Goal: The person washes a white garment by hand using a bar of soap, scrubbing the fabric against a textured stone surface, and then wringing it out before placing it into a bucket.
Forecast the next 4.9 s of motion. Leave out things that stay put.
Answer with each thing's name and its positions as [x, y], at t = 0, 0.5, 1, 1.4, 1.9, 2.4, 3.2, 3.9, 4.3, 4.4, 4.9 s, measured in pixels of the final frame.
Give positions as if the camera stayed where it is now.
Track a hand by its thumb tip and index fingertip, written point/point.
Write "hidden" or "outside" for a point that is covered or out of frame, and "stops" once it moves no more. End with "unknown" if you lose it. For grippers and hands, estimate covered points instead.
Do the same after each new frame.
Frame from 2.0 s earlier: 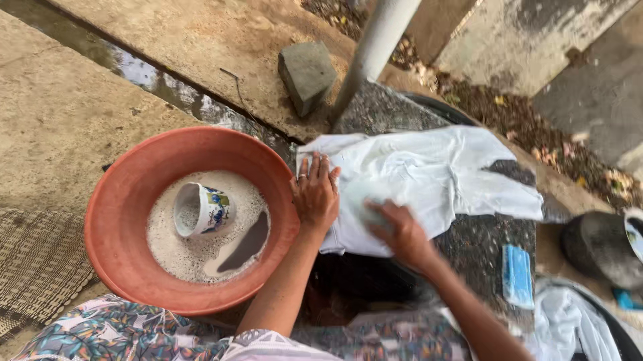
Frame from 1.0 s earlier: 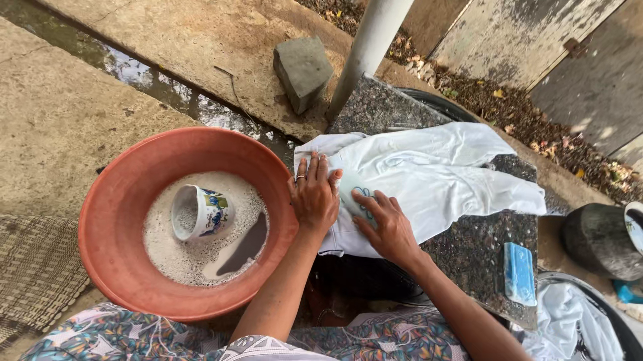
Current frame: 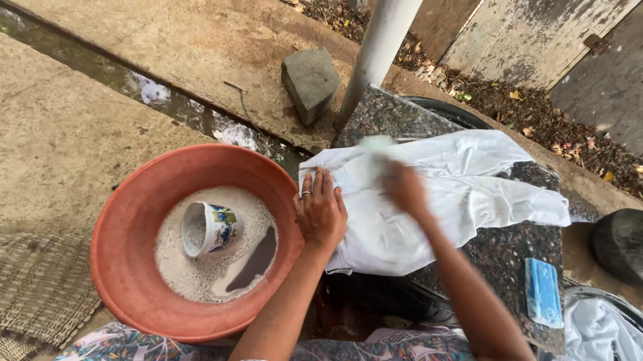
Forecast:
pale green scrub brush with flower print: [386, 162] [414, 151] [448, 153] [490, 163] [456, 153] [413, 151] [433, 180] [404, 204] [377, 181] [368, 173] [348, 166]
right hand: [392, 180]/[395, 162] [408, 168]/[415, 153] [436, 165]/[439, 151] [474, 162]/[481, 160] [443, 165]/[451, 148] [414, 167]/[420, 151] [431, 188]/[438, 185] [418, 215]/[420, 201] [391, 197]/[398, 181] [381, 191]/[386, 172] [373, 176]/[372, 158]

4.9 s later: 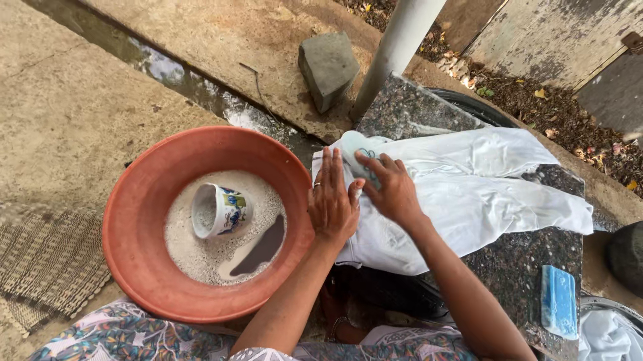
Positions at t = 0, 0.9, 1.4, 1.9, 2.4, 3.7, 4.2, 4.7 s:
pale green scrub brush with flower print: [364, 159] [490, 151] [510, 152] [520, 176] [538, 211] [480, 168] [499, 153] [527, 154]
left hand: [362, 178]/[338, 150] [362, 178]/[334, 147] [357, 180]/[337, 151] [360, 179]/[342, 157] stops
right hand: [389, 171]/[389, 152] [464, 154]/[470, 141] [487, 164]/[502, 151] [488, 182]/[503, 167] [512, 213]/[532, 196] [447, 177]/[457, 162] [475, 159]/[489, 148] [506, 160]/[519, 149]

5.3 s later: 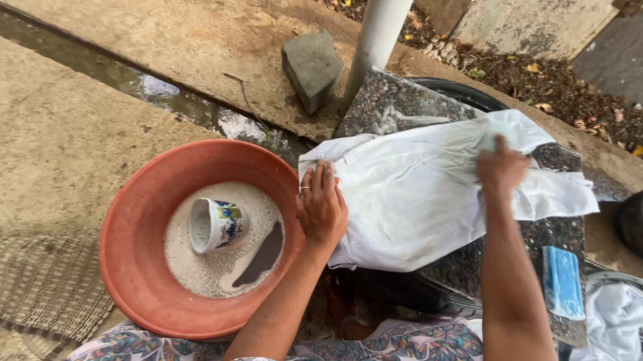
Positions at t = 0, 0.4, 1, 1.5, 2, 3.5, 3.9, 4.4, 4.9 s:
white garment: [432, 189] [428, 191] [428, 191] [424, 189] [423, 186] [407, 175] [414, 181] [404, 176] [393, 176]
pale green scrub brush with flower print: [499, 143] [458, 138] [479, 134] [418, 142] [362, 177] [512, 226] [516, 218] [449, 194] [492, 225]
left hand: [335, 186]/[327, 166] [330, 188]/[316, 157] [329, 186]/[316, 157] [328, 192]/[314, 159] [334, 183]/[314, 156] [438, 202]/[443, 186] [321, 204]/[334, 193] [395, 201]/[373, 163] [355, 184]/[354, 169]
right hand: [474, 150]/[485, 136] [449, 150]/[454, 139] [462, 146]/[471, 137] [423, 159]/[426, 155] [378, 199]/[379, 179] [516, 228]/[528, 218] [514, 220]/[538, 207] [445, 213]/[445, 188] [477, 241]/[492, 216]

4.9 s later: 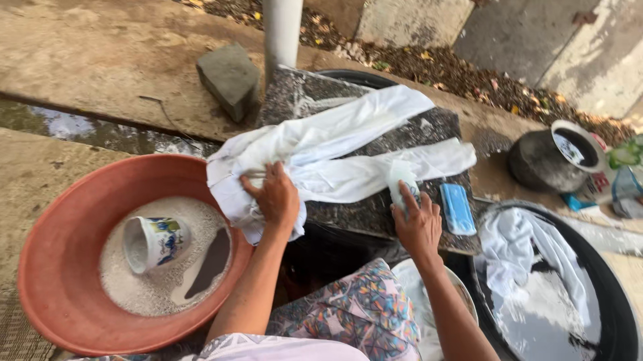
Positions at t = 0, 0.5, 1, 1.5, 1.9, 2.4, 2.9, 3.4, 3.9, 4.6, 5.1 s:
white garment: [316, 163] [325, 165] [319, 157] [310, 153] [303, 158] [314, 159] [309, 161] [305, 167] [308, 159] [309, 164] [312, 165]
pale green scrub brush with flower print: [405, 189] [410, 210] [410, 210] [410, 210] [424, 200] [455, 221] stops
blue bar of soap: [457, 209] [456, 197] [323, 173] [310, 164] [317, 171] [316, 160] [304, 164] [379, 138] [365, 119] [330, 137] [354, 138]
left hand: [284, 177]/[280, 164] [308, 191]/[312, 163] [289, 176]/[288, 169] [284, 174]/[279, 167] [286, 176]/[278, 171] [288, 179]/[282, 171] [298, 176]/[278, 170] [296, 184]/[285, 181] [298, 188]/[291, 188] [298, 186]/[290, 184] [295, 182]/[288, 181]
right hand: [396, 206]/[403, 181] [445, 197]/[453, 177] [324, 185]/[315, 162] [315, 176]/[313, 149] [411, 209]/[420, 187] [315, 177]/[306, 155] [320, 167]/[315, 158] [377, 144]/[381, 141] [357, 125]/[355, 122] [330, 148]/[330, 144] [352, 148]/[348, 137]

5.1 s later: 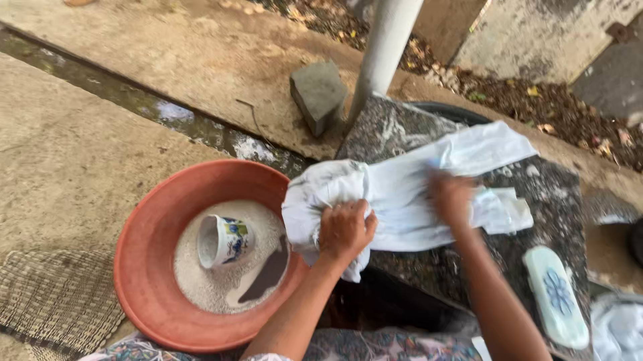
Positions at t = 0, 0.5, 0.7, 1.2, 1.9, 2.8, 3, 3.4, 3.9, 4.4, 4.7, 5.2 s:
blue bar of soap: [438, 170] [494, 198] [494, 198] [489, 198] [470, 165] [383, 165] [412, 173] [480, 177] [507, 154] [488, 168] [500, 183] [441, 197]
left hand: [371, 212]/[363, 208] [375, 207]/[366, 198] [409, 195]/[405, 174] [408, 183]/[407, 180] [398, 235]/[390, 232] [398, 230]/[391, 230] [399, 232]/[390, 230] [397, 229]/[390, 227] [411, 254]/[402, 225] [407, 250]/[400, 228] [395, 241]/[392, 233] [396, 239]/[391, 236]
right hand: [433, 180]/[430, 168] [479, 206]/[487, 185] [477, 206]/[486, 184] [473, 204]/[482, 182] [458, 170]/[452, 157] [396, 180]/[386, 163] [404, 189]/[396, 171] [477, 193]/[487, 171] [502, 165]/[518, 139] [487, 174]/[489, 176] [493, 204]/[488, 178] [447, 205]/[438, 193]

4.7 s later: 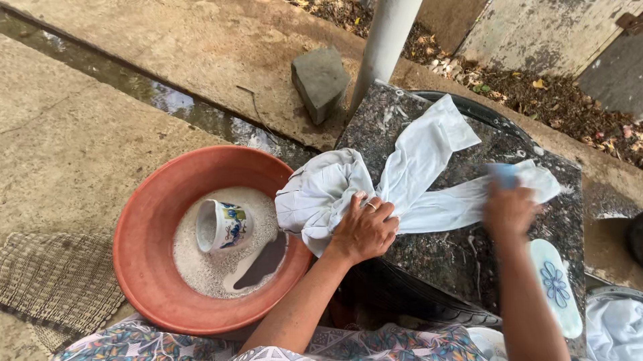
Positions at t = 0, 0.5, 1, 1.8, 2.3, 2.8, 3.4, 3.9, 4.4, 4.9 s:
white garment: [387, 194] [389, 189] [389, 199] [393, 197] [394, 195] [399, 207] [399, 201] stops
blue bar of soap: [503, 178] [443, 190] [451, 162] [460, 146] [501, 133] [432, 201] [410, 190] [475, 167] [527, 164] [509, 158]
right hand: [495, 199]/[492, 172] [449, 198]/[440, 185] [453, 163]/[473, 152] [453, 144]/[487, 122] [474, 145]/[515, 122] [444, 222]/[456, 190] [428, 195]/[418, 182] [479, 180]/[483, 167] [508, 169]/[515, 158] [488, 165]/[509, 150]

